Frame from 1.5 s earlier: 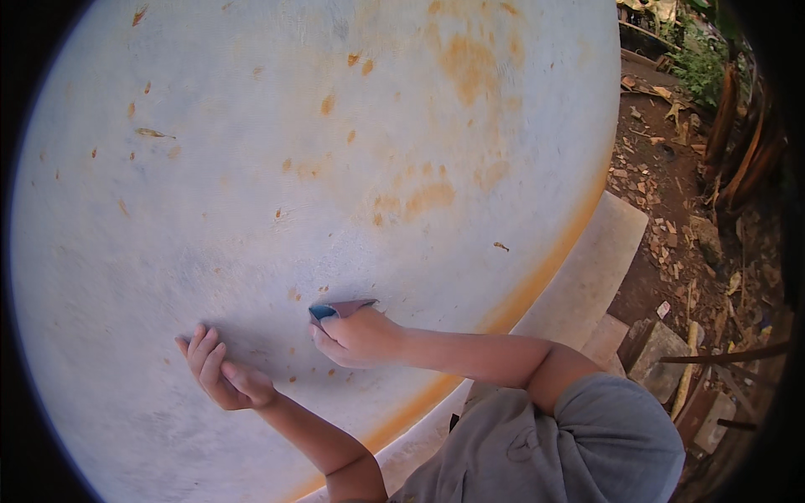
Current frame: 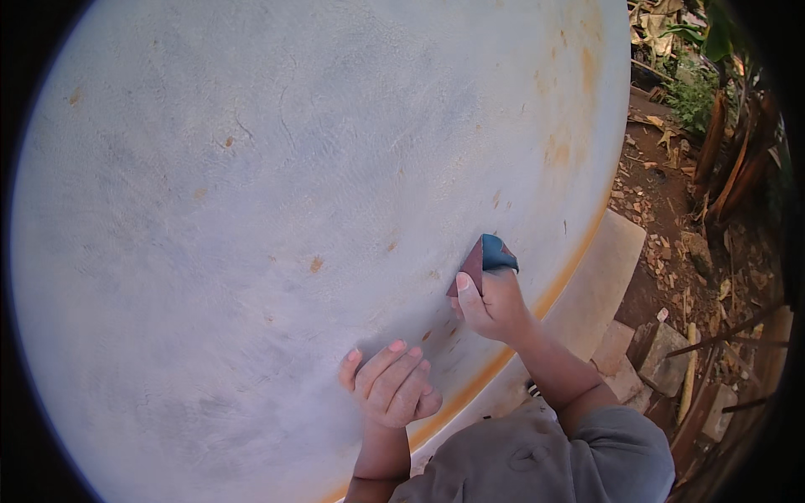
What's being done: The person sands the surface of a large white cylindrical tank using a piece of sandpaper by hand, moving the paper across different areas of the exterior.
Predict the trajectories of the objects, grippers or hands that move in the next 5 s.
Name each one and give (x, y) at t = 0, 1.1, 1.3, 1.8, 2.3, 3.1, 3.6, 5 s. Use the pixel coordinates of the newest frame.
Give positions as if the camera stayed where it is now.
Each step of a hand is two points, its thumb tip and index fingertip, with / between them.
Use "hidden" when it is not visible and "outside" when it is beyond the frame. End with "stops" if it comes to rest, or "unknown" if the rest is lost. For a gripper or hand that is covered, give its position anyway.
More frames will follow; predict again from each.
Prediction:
blue-backed maroon sandpaper: (483, 259) (501, 271) (518, 232) (507, 230) (467, 279) (492, 271) (486, 270) (482, 313)
left hand: (415, 379)/(417, 375) (410, 396)/(419, 389) (409, 393)/(414, 383) (392, 383)/(396, 372) (412, 352)/(422, 363) (408, 355)/(420, 362) (417, 359)/(429, 359) (439, 392)/(440, 385)
right hand: (458, 276)/(461, 294) (484, 276)/(477, 305) (503, 238)/(483, 272) (488, 235)/(484, 267) (458, 299)/(474, 303) (490, 292)/(496, 303) (481, 299)/(493, 311) (473, 336)/(488, 358)

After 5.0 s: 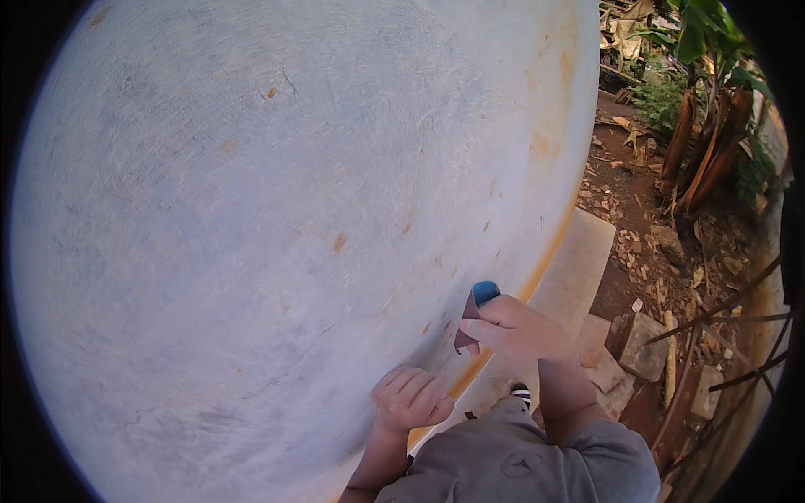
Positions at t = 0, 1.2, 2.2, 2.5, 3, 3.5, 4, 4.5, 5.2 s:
blue-backed maroon sandpaper: (475, 306) (475, 277) (471, 271) (472, 223) (469, 220) (464, 256) (464, 259) (469, 262) (449, 310)
left hand: (439, 387)/(440, 380) (433, 385)/(436, 382) (417, 361)/(421, 361) (420, 342)/(425, 342) (401, 342)/(408, 341) (386, 361)/(388, 356) (405, 358)/(412, 352) (419, 366)/(428, 365) (419, 369)/(430, 371)
right hand: (469, 328)/(485, 349) (471, 293)/(491, 290) (467, 296)/(488, 285) (476, 260)/(497, 250) (474, 257)/(490, 246) (456, 285)/(478, 279) (448, 295)/(478, 293) (451, 294)/(478, 299) (440, 332)/(467, 334)

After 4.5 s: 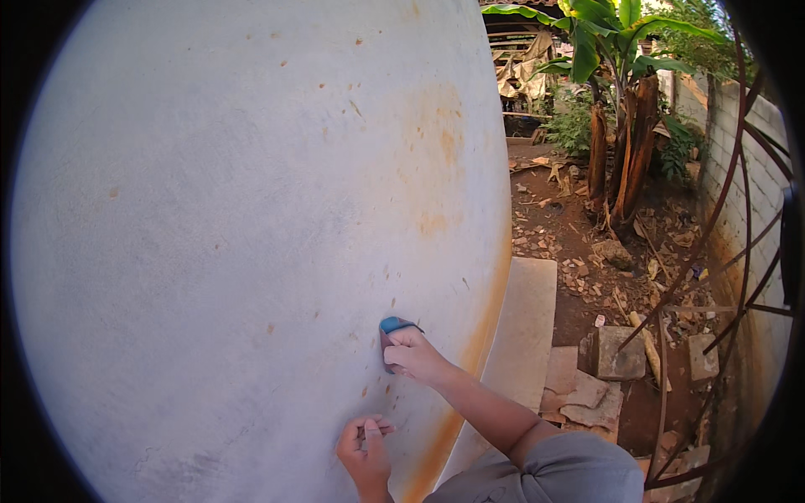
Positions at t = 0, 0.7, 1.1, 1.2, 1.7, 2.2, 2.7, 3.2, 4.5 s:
blue-backed maroon sandpaper: (392, 331) (386, 374) (396, 361) (396, 359) (404, 361) (404, 342) (403, 345) (399, 322) (399, 352)
left hand: (369, 423)/(377, 421) (370, 426)/(380, 426) (365, 426)/(375, 424) (362, 425)/(371, 423) (353, 420)/(366, 419) (359, 394)/(372, 395) (356, 397)/(371, 401) (362, 404)/(375, 408) (371, 407)/(366, 406)
right hand: (384, 361)/(408, 360) (384, 394)/(407, 391) (391, 376)/(415, 373) (394, 382)/(419, 374) (403, 387)/(421, 375) (407, 363)/(424, 354) (405, 369)/(422, 359) (395, 350)/(419, 341) (388, 369)/(406, 374)

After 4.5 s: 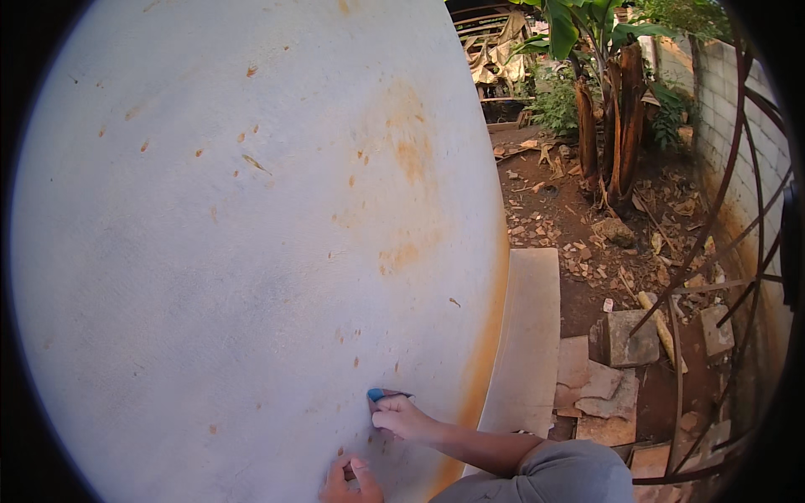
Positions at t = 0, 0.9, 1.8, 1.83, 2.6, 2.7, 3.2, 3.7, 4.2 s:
blue-backed maroon sandpaper: (380, 397) (380, 384) (385, 356) (388, 365) (383, 342) (376, 352) (379, 360) (376, 369) (381, 357)
left hand: (353, 459)/(351, 456) (332, 464)/(346, 464) (318, 464)/(329, 458) (317, 465)/(329, 459) (320, 486)/(332, 470) (306, 501)/(320, 486) (334, 502)/(339, 498) (370, 497)/(366, 497) (367, 498)/outside
right hand: (370, 416)/(389, 420) (370, 409)/(394, 407) (380, 380)/(401, 371) (382, 385)/(403, 376) (379, 371)/(404, 363) (372, 383)/(400, 374) (373, 387)/(402, 390) (370, 396)/(384, 406) (369, 382)/(395, 388)

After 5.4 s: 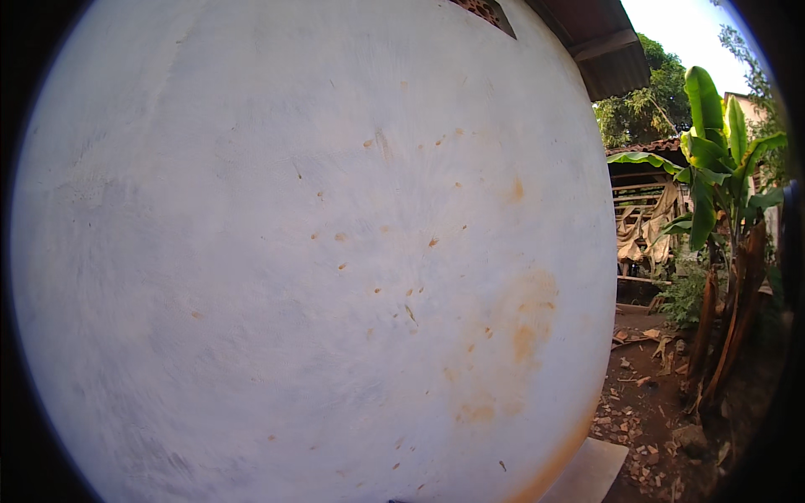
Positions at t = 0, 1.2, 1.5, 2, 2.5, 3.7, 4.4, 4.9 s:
blue-backed maroon sandpaper: hidden (414, 469) outside outside outside outside outside outside
right hand: outside (402, 494)/(420, 501) outside outside outside outside outside outside

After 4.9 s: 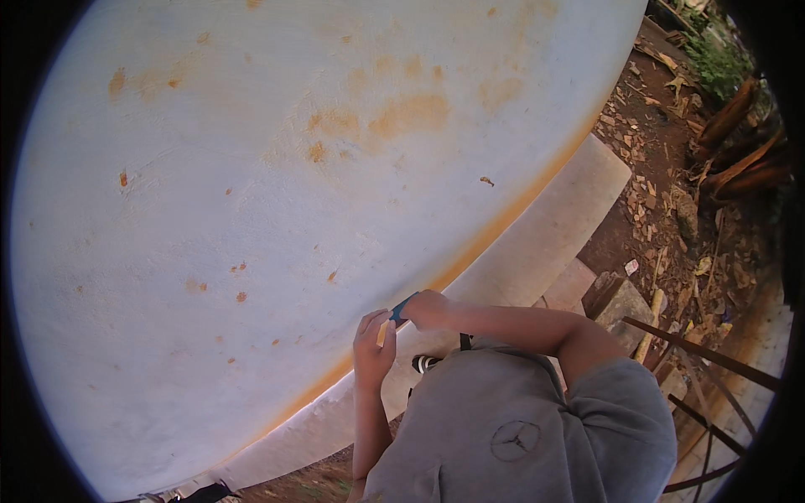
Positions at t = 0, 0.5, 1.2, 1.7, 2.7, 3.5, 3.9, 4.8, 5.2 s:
blue-backed maroon sandpaper: (401, 309) hidden hidden (371, 342) (295, 328) (281, 345) (270, 343) (225, 373) (240, 371)
left hand: (394, 324)/(392, 312) (433, 327)/(425, 305) (435, 352)/(435, 332) (366, 390)/(368, 374) (258, 389)/(262, 401) (260, 386)/(261, 387) (247, 404)/(247, 407) (211, 436)/(218, 426) (213, 433)/(219, 422)
right hand: (412, 321)/(406, 320) (401, 324)/(404, 320) (409, 341)/(407, 334) (377, 376)/(369, 370) (296, 342)/(276, 317) (291, 366)/(273, 348) (281, 362)/(262, 351) (225, 370)/(209, 361) (242, 375)/(227, 366)

